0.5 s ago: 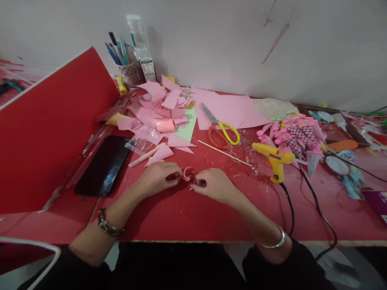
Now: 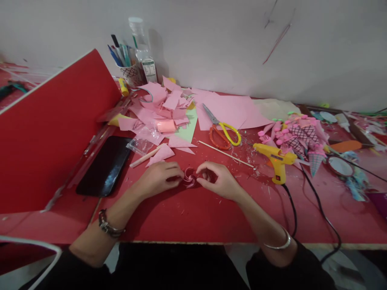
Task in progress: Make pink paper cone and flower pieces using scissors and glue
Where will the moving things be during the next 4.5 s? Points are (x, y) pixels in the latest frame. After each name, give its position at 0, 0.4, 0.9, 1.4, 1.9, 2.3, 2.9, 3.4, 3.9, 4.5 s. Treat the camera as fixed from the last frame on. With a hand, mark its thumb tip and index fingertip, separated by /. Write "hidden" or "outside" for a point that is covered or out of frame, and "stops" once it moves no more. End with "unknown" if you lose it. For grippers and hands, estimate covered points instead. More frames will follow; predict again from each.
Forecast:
left hand: (181, 175)/(182, 179) (180, 173)/(181, 178) (181, 173)/(180, 176) (179, 175)/(176, 181) (181, 184)/(181, 184) (184, 182)/(180, 183) (184, 180)/(179, 183) (183, 180)/(182, 182) stops
right hand: (197, 180)/(198, 177) (199, 180)/(197, 179) (194, 181)/(195, 177) (190, 183)/(194, 180) (191, 183)/(195, 181) (187, 187)/(193, 180) (190, 182)/(192, 180) (195, 178)/(197, 178) (187, 183)/(190, 177) (196, 178)/(195, 179)

